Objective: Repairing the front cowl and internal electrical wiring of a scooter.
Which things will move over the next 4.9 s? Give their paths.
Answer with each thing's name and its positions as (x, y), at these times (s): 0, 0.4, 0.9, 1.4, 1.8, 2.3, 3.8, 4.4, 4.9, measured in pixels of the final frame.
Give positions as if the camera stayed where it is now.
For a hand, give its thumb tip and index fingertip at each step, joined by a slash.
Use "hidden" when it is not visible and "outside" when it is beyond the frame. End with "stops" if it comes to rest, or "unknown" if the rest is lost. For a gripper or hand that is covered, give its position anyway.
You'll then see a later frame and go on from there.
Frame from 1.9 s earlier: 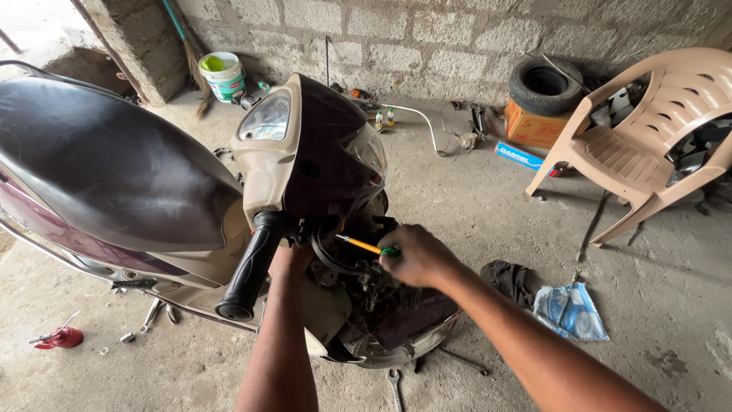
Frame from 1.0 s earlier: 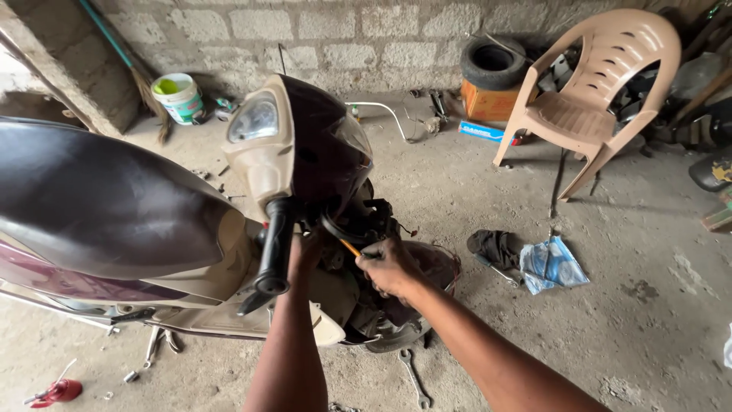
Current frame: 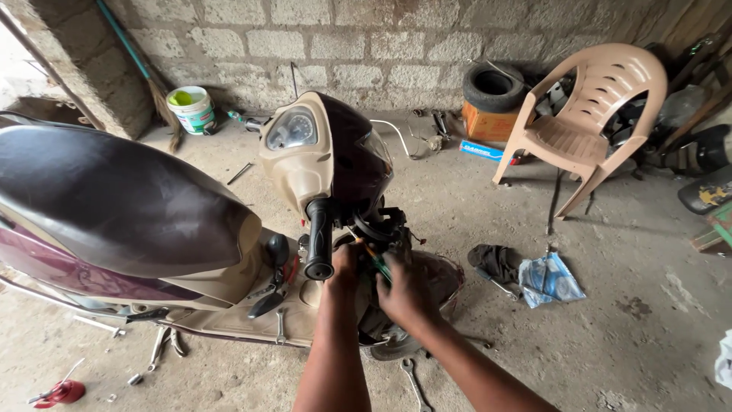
left hand: (361, 241)/(363, 238) (367, 237)/(370, 242) (368, 239)/(373, 241) (371, 237)/(375, 245) (377, 235)/(362, 220) (377, 235)/(378, 245) (377, 238)/(374, 242) (375, 235)/(370, 233) (379, 239)/(358, 221)
right hand: (373, 265)/(376, 272) (385, 259)/(379, 265) (384, 262)/(388, 260) (382, 271)/(390, 256) (387, 265)/(394, 271) (393, 262)/(399, 256) (380, 264)/(388, 256) (371, 269)/(384, 260) (387, 257)/(390, 256)

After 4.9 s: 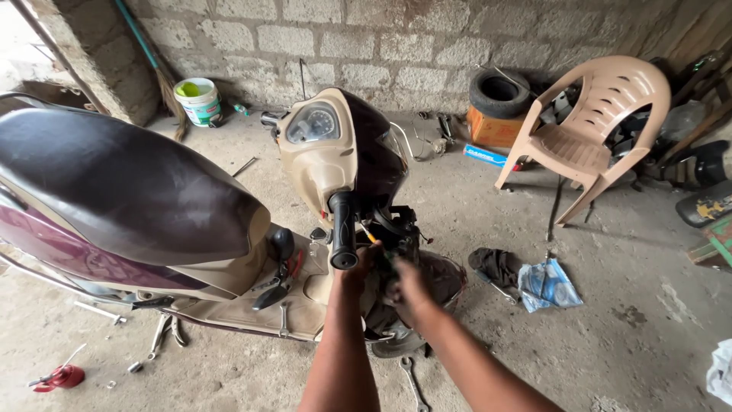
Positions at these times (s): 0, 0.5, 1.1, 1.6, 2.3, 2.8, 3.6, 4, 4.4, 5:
green-handled screwdriver with yellow shaft: (382, 250) (375, 250) (380, 251) (387, 248) (391, 244) (392, 240) (396, 238) (394, 238) (395, 237) (401, 241)
left hand: (379, 242)/(358, 223) (371, 242)/(363, 237) (375, 241)/(360, 229) (381, 237)/(381, 241) (377, 231)/(380, 242) (378, 229)/(383, 235) (387, 230)/(392, 233) (391, 231)/(391, 233) stops
right hand: (387, 261)/(389, 260) (383, 265)/(387, 265) (393, 261)/(395, 269) (389, 272)/(403, 256) (412, 259)/(399, 241) (405, 263)/(408, 249) (415, 241)/(422, 248) (416, 248)/(417, 250) (420, 245)/(420, 260) (420, 234)/(421, 243)

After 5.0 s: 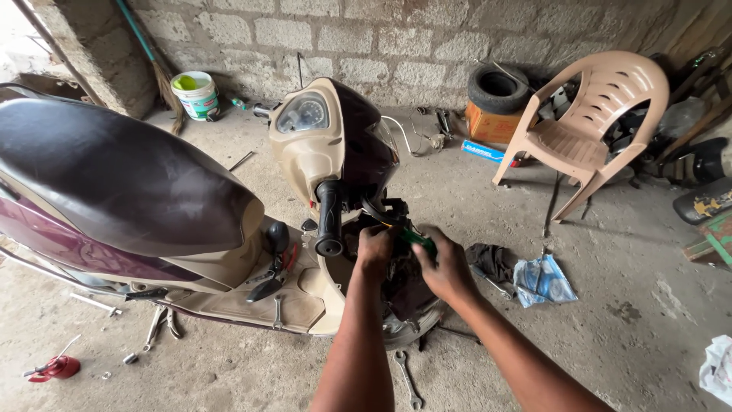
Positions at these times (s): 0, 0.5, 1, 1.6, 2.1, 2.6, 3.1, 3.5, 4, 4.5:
green-handled screwdriver with yellow shaft: (403, 232) (399, 237) (406, 241) (551, 308) (546, 262) (514, 236) (478, 153) (428, 150) (431, 155) (418, 131)
scooter handlebar with maroon and beige headlight cowl: (333, 140) (333, 140) (333, 140) (334, 131) (316, 145) (279, 209) (286, 217) (318, 167) (339, 131) (319, 136)
left hand: (399, 225)/(397, 228) (398, 228)/(397, 233) (387, 229)/(386, 245) (327, 211)/(314, 232) (248, 242)/(237, 219) (149, 239)/(137, 220) (166, 188)/(153, 186) (309, 87)/(288, 100) (355, 75)/(324, 74) (417, 156)/(401, 164)
right hand: (421, 225)/(423, 235) (413, 246)/(416, 254) (432, 252)/(433, 271) (549, 269)/(537, 271) (532, 258)/(527, 263) (501, 229)/(500, 238) (469, 140)/(470, 144) (427, 140)/(424, 143) (436, 149)/(431, 159) (428, 131)/(421, 135)

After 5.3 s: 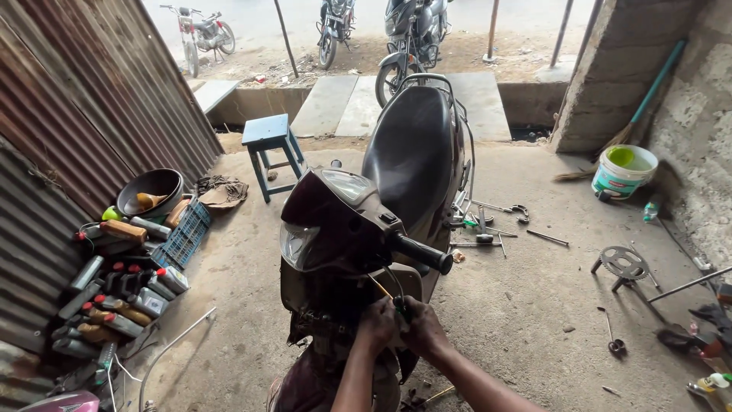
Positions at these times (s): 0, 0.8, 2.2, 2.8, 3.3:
left hand: (391, 298)/(392, 295) (389, 301)/(388, 293) (382, 298)/(388, 313) (379, 297)/(384, 294) (373, 299)/(378, 296)
right hand: (399, 310)/(397, 311) (402, 307)/(399, 315) (399, 319)/(400, 317) (397, 311)/(396, 318) (386, 316)/(389, 324)

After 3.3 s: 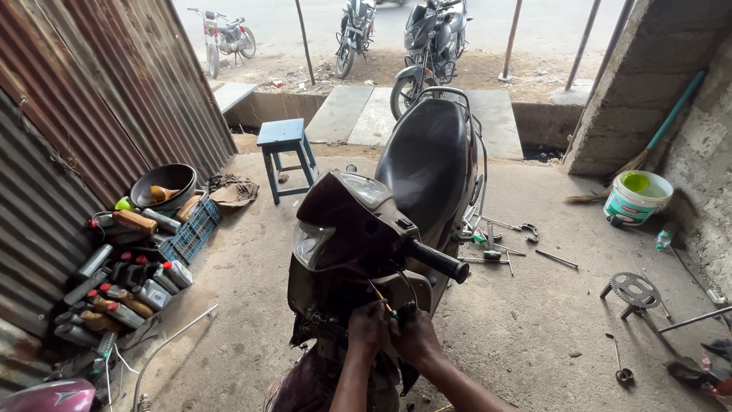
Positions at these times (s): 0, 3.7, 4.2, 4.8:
green-handled screwdriver with yellow shaft: (390, 311) (229, 367) (233, 335) (239, 292)
left hand: (380, 302)/(385, 299) (162, 378)/(160, 373) unknown
right hand: (392, 319)/(395, 328) (230, 377)/(236, 368) (187, 360)/(193, 355) (295, 286)/(291, 293)

